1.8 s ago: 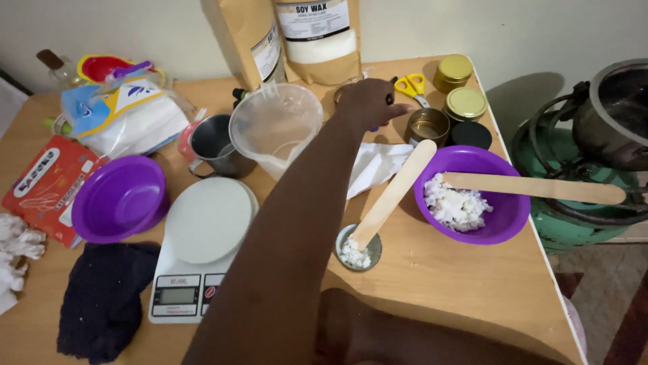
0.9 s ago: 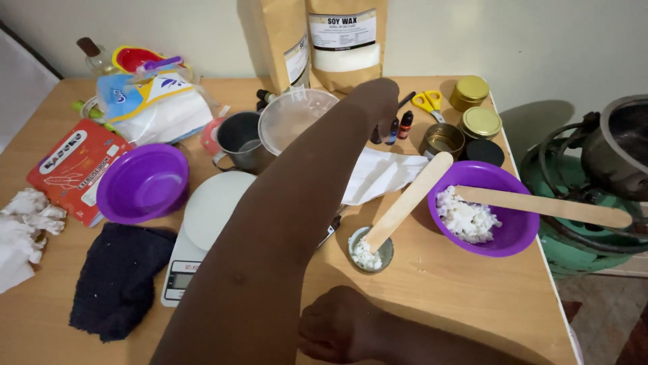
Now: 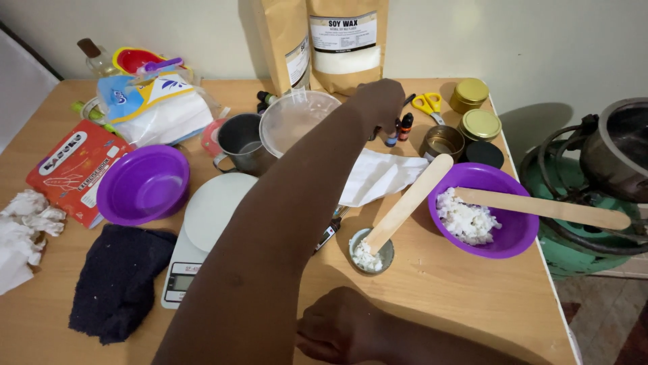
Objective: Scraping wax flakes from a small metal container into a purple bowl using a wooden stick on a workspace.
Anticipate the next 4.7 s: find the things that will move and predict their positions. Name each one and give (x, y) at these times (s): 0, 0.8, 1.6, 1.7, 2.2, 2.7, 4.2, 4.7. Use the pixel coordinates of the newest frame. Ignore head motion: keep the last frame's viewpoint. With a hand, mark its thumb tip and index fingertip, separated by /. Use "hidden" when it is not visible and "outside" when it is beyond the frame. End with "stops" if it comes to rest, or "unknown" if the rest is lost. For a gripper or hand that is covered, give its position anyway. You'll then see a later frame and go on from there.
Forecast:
small round metal tin: (372, 252) (372, 252) (372, 252) (372, 252) (371, 254) (379, 256) (351, 204) (357, 204)
flat wooden stick: (409, 204) (409, 204) (409, 204) (409, 204) (409, 204) (422, 199) (415, 144) (443, 214)
purple bowl with wax flakes: (483, 210) (483, 210) (483, 210) (483, 210) (483, 210) (487, 215) (377, 250) (373, 249)
small dropper bottle with red label: (405, 127) (405, 130) (392, 130) stops
left hand: (390, 136)/(389, 122) (402, 140)/(407, 118) (403, 75)/(395, 61) (386, 115)/(376, 103) (364, 290)/(369, 230) (377, 296)/(380, 240) (342, 229)/(342, 185) (333, 222)/(357, 185)
right hand: (294, 336)/(318, 337) (316, 331)/(333, 334) (290, 336)/(326, 342) (292, 339)/(318, 340) (359, 305)/(365, 302) (451, 209)/(484, 198) (399, 211)/(429, 162) (425, 221)/(423, 215)

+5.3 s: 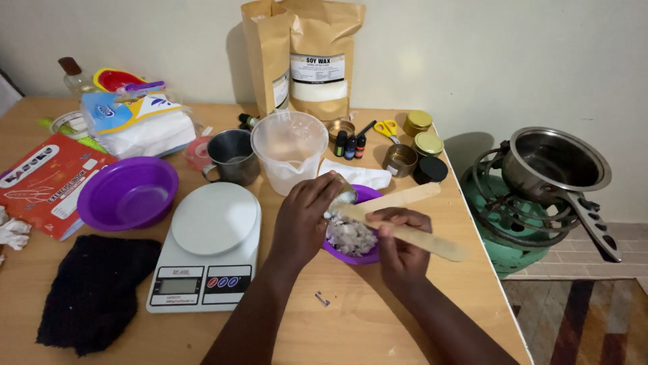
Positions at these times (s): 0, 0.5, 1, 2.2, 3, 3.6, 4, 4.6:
flat wooden stick: (400, 232) (394, 227) (408, 231) (397, 216) (420, 220) (402, 233) (414, 225) (425, 215)
left hand: (316, 213)/(344, 181) (320, 213)/(341, 179) (319, 210)/(343, 183) (328, 197)/(342, 184) (337, 217)/(345, 183) (334, 213)/(350, 187) (334, 206)/(351, 194) (334, 204)/(348, 191)
right hand: (381, 227)/(395, 222) (380, 220)/(391, 219) (390, 221)/(401, 220) (397, 211)/(402, 212) (416, 213)/(418, 213) (383, 229)/(394, 227) (393, 216)/(399, 218) (404, 209)/(408, 210)

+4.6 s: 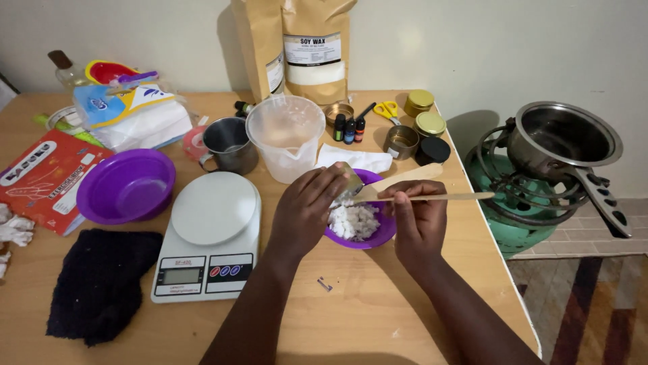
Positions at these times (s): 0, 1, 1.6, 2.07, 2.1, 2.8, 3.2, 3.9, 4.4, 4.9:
small round metal tin: (345, 185) (346, 293) (350, 283) stops
flat wooden stick: (425, 198) (425, 187) (390, 209) (288, 172) (288, 169) (296, 174) (299, 178) stops
flat wooden stick: (396, 182) (396, 182) (396, 182) (395, 197) (394, 196) (396, 200) (382, 200) (399, 202) (394, 209) (390, 205)
left hand: (330, 190)/(345, 176) (347, 326)/(348, 275) (393, 213)/(381, 199) (305, 172)/(306, 186) (303, 170)/(305, 185) (310, 178)/(310, 191) (315, 181)/(316, 193) (311, 178)/(306, 198) (311, 180)/(310, 185) (319, 184)/(316, 187)
right hand: (402, 192)/(407, 193) (401, 190)/(407, 183) (367, 212)/(370, 210) (424, 168)/(428, 180) (423, 170)/(423, 184) (422, 191)/(414, 187) (408, 194)/(400, 192) (421, 196)/(410, 193) (413, 205)/(403, 201) (404, 200)/(395, 198)

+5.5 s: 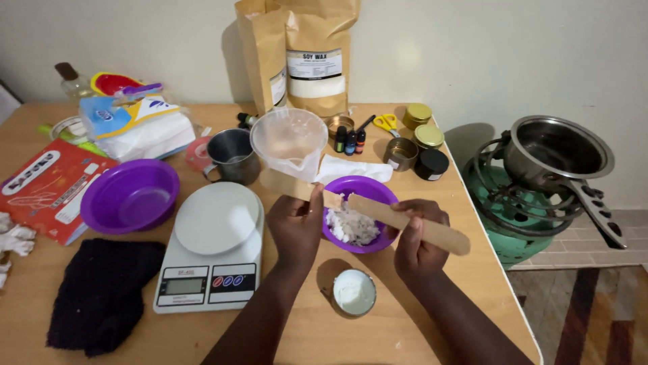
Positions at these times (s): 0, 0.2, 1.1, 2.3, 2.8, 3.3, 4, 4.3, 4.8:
flat wooden stick: (303, 190) (314, 196) (311, 195) (315, 197) (313, 198) (307, 196) (314, 192) (308, 195) (314, 190)
flat wooden stick: (408, 223) (389, 231) (397, 222) (405, 232) (395, 225) (404, 228) (420, 220) stops
left hand: (320, 189)/(314, 205) (334, 197)/(329, 207) (327, 198)/(325, 203) (333, 199)/(331, 200) (335, 198)/(332, 201) (325, 199)/(324, 201) (325, 190)/(322, 191) (315, 192)/(323, 179) (319, 190)/(328, 182)
right hand: (414, 220)/(406, 215) (394, 228)/(387, 221) (404, 219)/(398, 212) (414, 229)/(408, 222) (401, 221)/(395, 215) (412, 224)/(400, 215) (428, 214)/(420, 212) stops

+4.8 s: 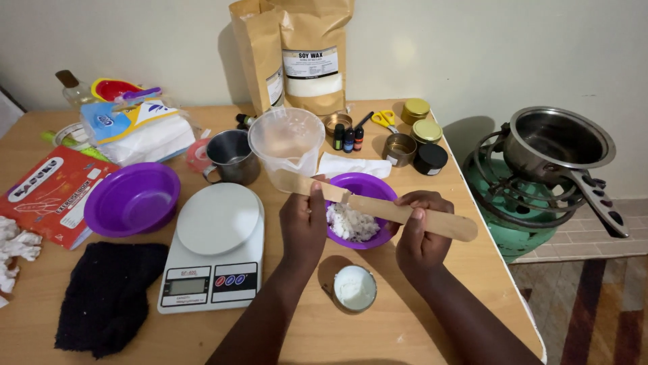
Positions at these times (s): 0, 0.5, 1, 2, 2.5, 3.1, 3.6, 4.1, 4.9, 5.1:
flat wooden stick: (311, 188) (315, 192) (317, 191) (301, 187) (307, 189) (288, 188) (292, 187) (302, 190) (348, 222) (417, 217)
flat wooden stick: (412, 215) (392, 213) (408, 214) (401, 212) (409, 212) (402, 189) (413, 183) (437, 178) stops
purple bowl with wax flakes: (359, 211) (359, 211) (359, 211) (359, 211) (359, 211) (359, 211) (363, 205) (392, 181) stops
left hand: (315, 187)/(324, 179) (322, 191)/(330, 188) (318, 189)/(328, 187) (302, 187)/(315, 183) (309, 190)/(322, 187) (292, 185)/(303, 180) (293, 185)/(304, 180) (304, 188)/(313, 183) (364, 219)/(373, 193) (391, 262)/(380, 180)
right hand: (423, 210)/(416, 208) (401, 213)/(394, 209) (418, 211)/(410, 206) (409, 204)/(402, 202) (413, 208)/(404, 205) (408, 181)/(404, 185) (398, 194)/(395, 198) (431, 178)/(456, 179) (361, 220)/(373, 194) (391, 209)/(407, 196)

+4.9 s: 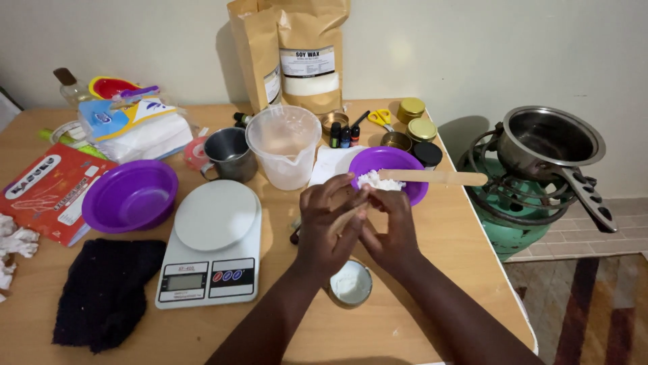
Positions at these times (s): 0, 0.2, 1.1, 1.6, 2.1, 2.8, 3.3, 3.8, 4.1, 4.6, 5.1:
small round metal tin: (350, 283) (350, 283) (355, 251) (356, 250) (356, 251) (353, 252) (353, 254) (354, 255) (353, 256) (353, 259) (353, 261)
flat wooden stick: (345, 217) (412, 212) (388, 211) (408, 238) (407, 229) (404, 222) (403, 219) (402, 217) (401, 216) (397, 215) (389, 212)
left hand: (360, 213)/(369, 188) (387, 255)/(376, 176) (356, 281)/(353, 232) (367, 272)/(351, 239) (365, 274)/(349, 240) (362, 280)/(351, 236) (360, 281)/(356, 235) (358, 283)/(358, 235) (356, 286)/(360, 237) (353, 287)/(362, 239) (346, 298)/(361, 253)
right hand: (357, 216)/(370, 190) (387, 204)/(403, 192) (393, 194)/(383, 199) (415, 216)/(408, 245) (413, 206)/(412, 233) (415, 194)/(405, 227) (415, 190)/(405, 225) (414, 187)/(405, 221) (412, 185)/(405, 221) (408, 184)/(404, 220) (403, 181)/(398, 216)

